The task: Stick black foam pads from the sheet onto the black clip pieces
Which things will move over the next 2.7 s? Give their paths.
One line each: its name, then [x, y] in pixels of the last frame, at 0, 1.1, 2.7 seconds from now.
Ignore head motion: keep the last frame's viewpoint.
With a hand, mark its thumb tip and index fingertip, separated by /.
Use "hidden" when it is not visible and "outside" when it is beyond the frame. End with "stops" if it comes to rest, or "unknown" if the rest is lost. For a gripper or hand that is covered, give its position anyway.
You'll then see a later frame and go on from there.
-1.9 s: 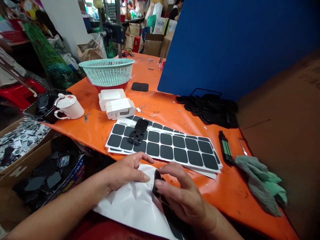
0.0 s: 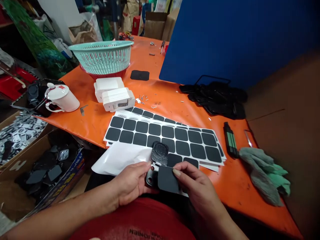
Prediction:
black square foam pad: [169, 179] [159, 180] [154, 178]
left hand: [153, 162]/[157, 168] [148, 159]/[164, 170] [161, 181]/[158, 173]
right hand: [174, 168]/[175, 173] [165, 172]/[166, 176] [163, 174]/[163, 174]

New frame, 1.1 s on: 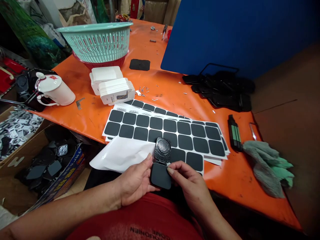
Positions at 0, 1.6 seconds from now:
left hand: [150, 154]/[166, 165] [164, 177]/[160, 169]

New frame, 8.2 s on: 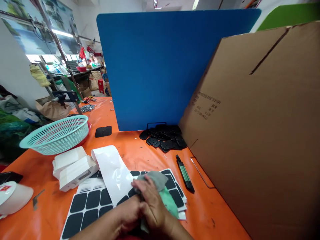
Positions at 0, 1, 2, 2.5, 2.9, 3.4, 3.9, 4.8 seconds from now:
black hinged clip piece: [141, 203] [107, 197] [94, 196] [89, 196] stops
black hinged clip piece: hidden hidden [142, 135] [146, 160] [147, 181] [143, 186] [141, 200] [143, 229]
green and grey cloth: [161, 192] [173, 188] hidden hidden [153, 207] [149, 231] [143, 232] [150, 194]
left hand: [154, 219]/[160, 194] [113, 177]/[116, 177] [149, 136]/[146, 130] [145, 159]/[148, 156] [151, 185]/[154, 181] [140, 176]/[151, 186] [139, 175]/[148, 185] [153, 192]/[156, 199]
right hand: [142, 199]/[137, 177] [172, 192]/[171, 177] unknown

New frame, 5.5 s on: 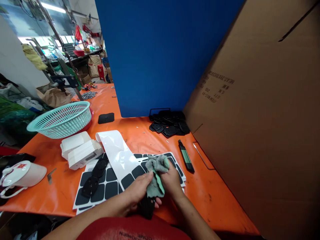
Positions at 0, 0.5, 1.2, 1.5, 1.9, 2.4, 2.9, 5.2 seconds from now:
black hinged clip piece: [147, 202] [149, 182] [156, 163] [157, 165] [155, 168] stops
black hinged clip piece: hidden hidden hidden hidden [159, 127] [158, 131] [162, 167] hidden
green and grey cloth: [157, 175] [184, 167] [185, 168] [174, 166] [186, 170] [185, 167] [173, 158] [141, 176]
left hand: [153, 168]/[160, 182] [142, 160]/[159, 171] [173, 185]/[160, 159] [176, 200]/[164, 164] [160, 137]/[164, 131] [155, 137]/[163, 125] [164, 174]/[167, 152] unknown
right hand: [156, 167]/[159, 162] [191, 159]/[186, 157] [188, 164]/[186, 158] [175, 164]/[175, 158] [189, 169]/[186, 165] [188, 170]/[184, 164] [168, 160]/[169, 154] [145, 188]/[137, 166]

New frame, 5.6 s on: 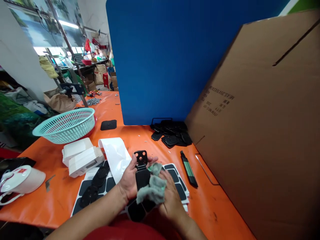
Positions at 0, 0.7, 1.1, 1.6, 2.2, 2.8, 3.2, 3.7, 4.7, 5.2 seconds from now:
black hinged clip piece: [156, 178] [156, 178] [156, 178] [156, 178] [156, 178] [156, 178] [149, 184] [164, 166] [149, 168] [148, 167]
black hinged clip piece: [142, 169] [144, 175] [149, 173] [152, 162] [154, 164] [138, 162] [127, 160] [147, 171] [147, 177] [147, 177]
green and grey cloth: [154, 186] [202, 196] [218, 200] stops
black and green utility knife: [189, 169] [189, 169] [183, 163] [163, 178] [172, 172] [166, 167] [155, 177] [177, 167] [160, 178] [174, 170]
left hand: [137, 152]/[154, 160] [139, 153]/[155, 163] [152, 169]/[152, 172] [149, 164]/[154, 164] [152, 167]/[157, 166] [134, 162]/[142, 162] [126, 158]/[130, 158] [151, 203]/[159, 190] [146, 168]/[149, 167] [151, 166]/[153, 168]
right hand: [150, 192]/[145, 175] [205, 188]/[198, 174] [186, 168]/[188, 159] [167, 186]/[162, 169] [172, 178]/[170, 168] [163, 176]/[167, 170] [162, 185]/[153, 175] [168, 173]/[171, 163] [159, 183]/[157, 174] [169, 172]/[170, 169]

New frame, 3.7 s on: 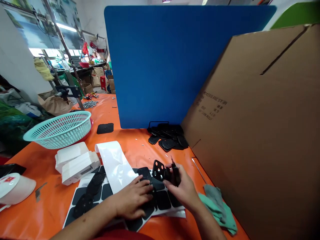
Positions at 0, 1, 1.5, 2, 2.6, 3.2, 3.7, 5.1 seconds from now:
black hinged clip piece: [90, 193] [90, 193] [90, 193] [90, 193] [92, 192] [125, 178] [141, 180] [88, 194]
black hinged clip piece: [162, 172] [146, 177] [145, 175] [156, 191] [153, 182] [157, 188] [159, 193] [159, 193]
black hinged clip piece: [145, 177] [144, 185] stops
black and green utility knife: [175, 173] [158, 186] [171, 176] [169, 180] [156, 192] [154, 178] [163, 174] [168, 186]
left hand: [149, 212]/[157, 197] [143, 174]/[146, 173] [148, 172]/[150, 175] [130, 186]/[127, 177] [93, 192]/[92, 178] [126, 174]/[120, 176] [142, 184]/[142, 180] [94, 222]/[97, 187]
right hand: [166, 179]/[168, 168] [157, 191]/[155, 180] [167, 178]/[168, 175] [163, 186]/[161, 181] [160, 193]/[150, 193] [144, 178]/[144, 175] [152, 177]/[150, 174] [164, 188]/[164, 186]

